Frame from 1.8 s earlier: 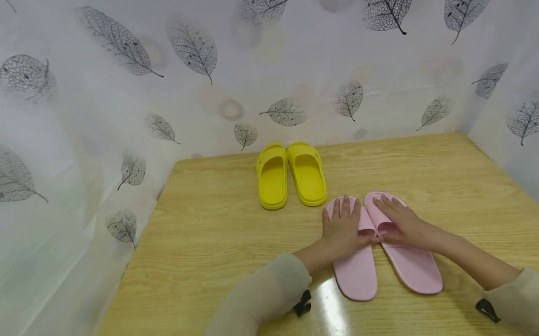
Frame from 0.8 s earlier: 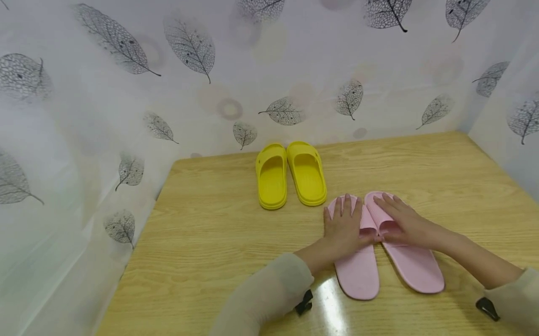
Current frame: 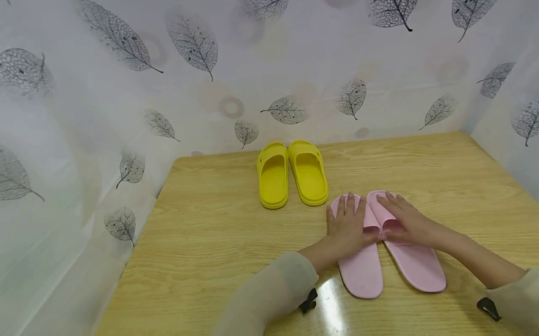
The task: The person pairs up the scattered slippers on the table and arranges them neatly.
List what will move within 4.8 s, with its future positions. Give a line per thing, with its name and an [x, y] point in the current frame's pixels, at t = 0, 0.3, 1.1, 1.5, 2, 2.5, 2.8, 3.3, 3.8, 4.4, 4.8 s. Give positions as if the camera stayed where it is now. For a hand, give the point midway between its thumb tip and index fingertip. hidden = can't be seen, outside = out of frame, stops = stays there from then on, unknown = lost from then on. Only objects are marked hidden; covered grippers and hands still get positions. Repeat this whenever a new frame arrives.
pink slipper: [356, 244] hidden hidden hidden hidden hidden [365, 238] stops
pink slipper: [405, 239] [406, 239] [409, 237] [410, 236] [412, 234] stops
right hand: [381, 216] [382, 215] [384, 214] [385, 213] [388, 212] [389, 210] [391, 211] [403, 216] [407, 233] [419, 261] [423, 273]

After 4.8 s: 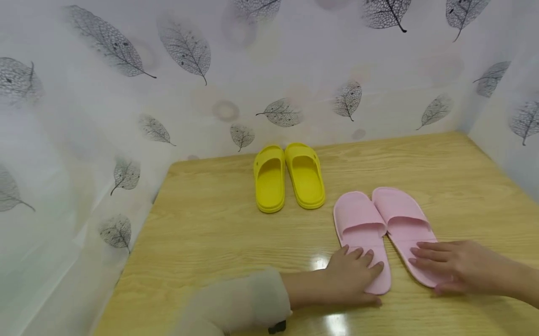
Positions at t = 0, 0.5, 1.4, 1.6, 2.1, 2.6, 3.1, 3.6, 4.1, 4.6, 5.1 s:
pink slipper: [362, 240] [363, 238] [363, 233] [363, 232] [362, 229] [361, 227] [361, 223] [361, 219] [361, 217] [361, 215] [360, 210]
pink slipper: [412, 234] [411, 234] [409, 228] [408, 227] [408, 224] [406, 222] [405, 218] [404, 215] [404, 213] [402, 209] [401, 206]
left hand: [381, 286] [379, 282] [380, 274] [381, 272] [380, 268] [379, 266] unknown
right hand: [421, 277] [421, 280] [416, 273] [417, 273] [415, 269] [413, 265] [413, 262] [410, 256] [409, 252] [410, 248] [409, 243]

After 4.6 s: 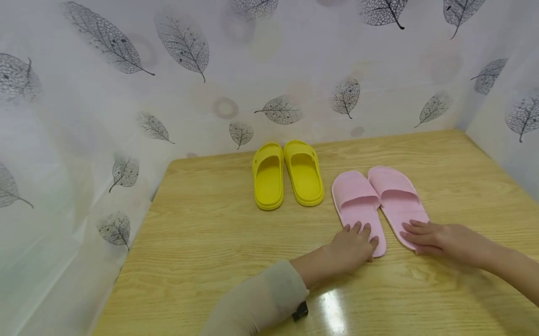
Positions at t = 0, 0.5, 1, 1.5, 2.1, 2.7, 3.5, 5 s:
pink slipper: [359, 212] [358, 207] [358, 204] [357, 203] [358, 204] [357, 202] [357, 200] [354, 191]
pink slipper: [400, 206] [399, 203] [398, 200] [397, 199] [396, 198] [397, 198] [395, 195] [391, 187]
right hand: [408, 244] [406, 240] [404, 236] [403, 233] [402, 233] [402, 232] [401, 228] [397, 218]

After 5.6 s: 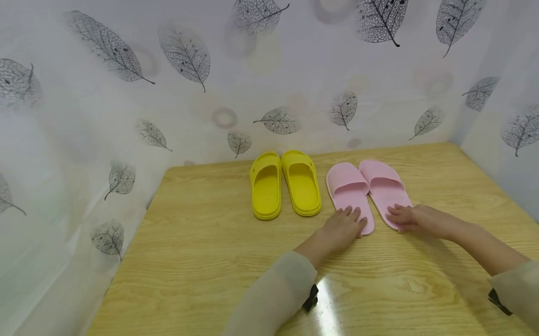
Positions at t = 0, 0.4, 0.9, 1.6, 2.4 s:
pink slipper: [350, 197] [350, 195] [349, 192] [348, 188] [345, 182]
pink slipper: [387, 193] [386, 191] [385, 188] [383, 184] [380, 179]
left hand: [365, 228] [364, 225] [363, 220] [361, 215] [357, 209]
right hand: [392, 223] [391, 221] [391, 218] [389, 213] [385, 207]

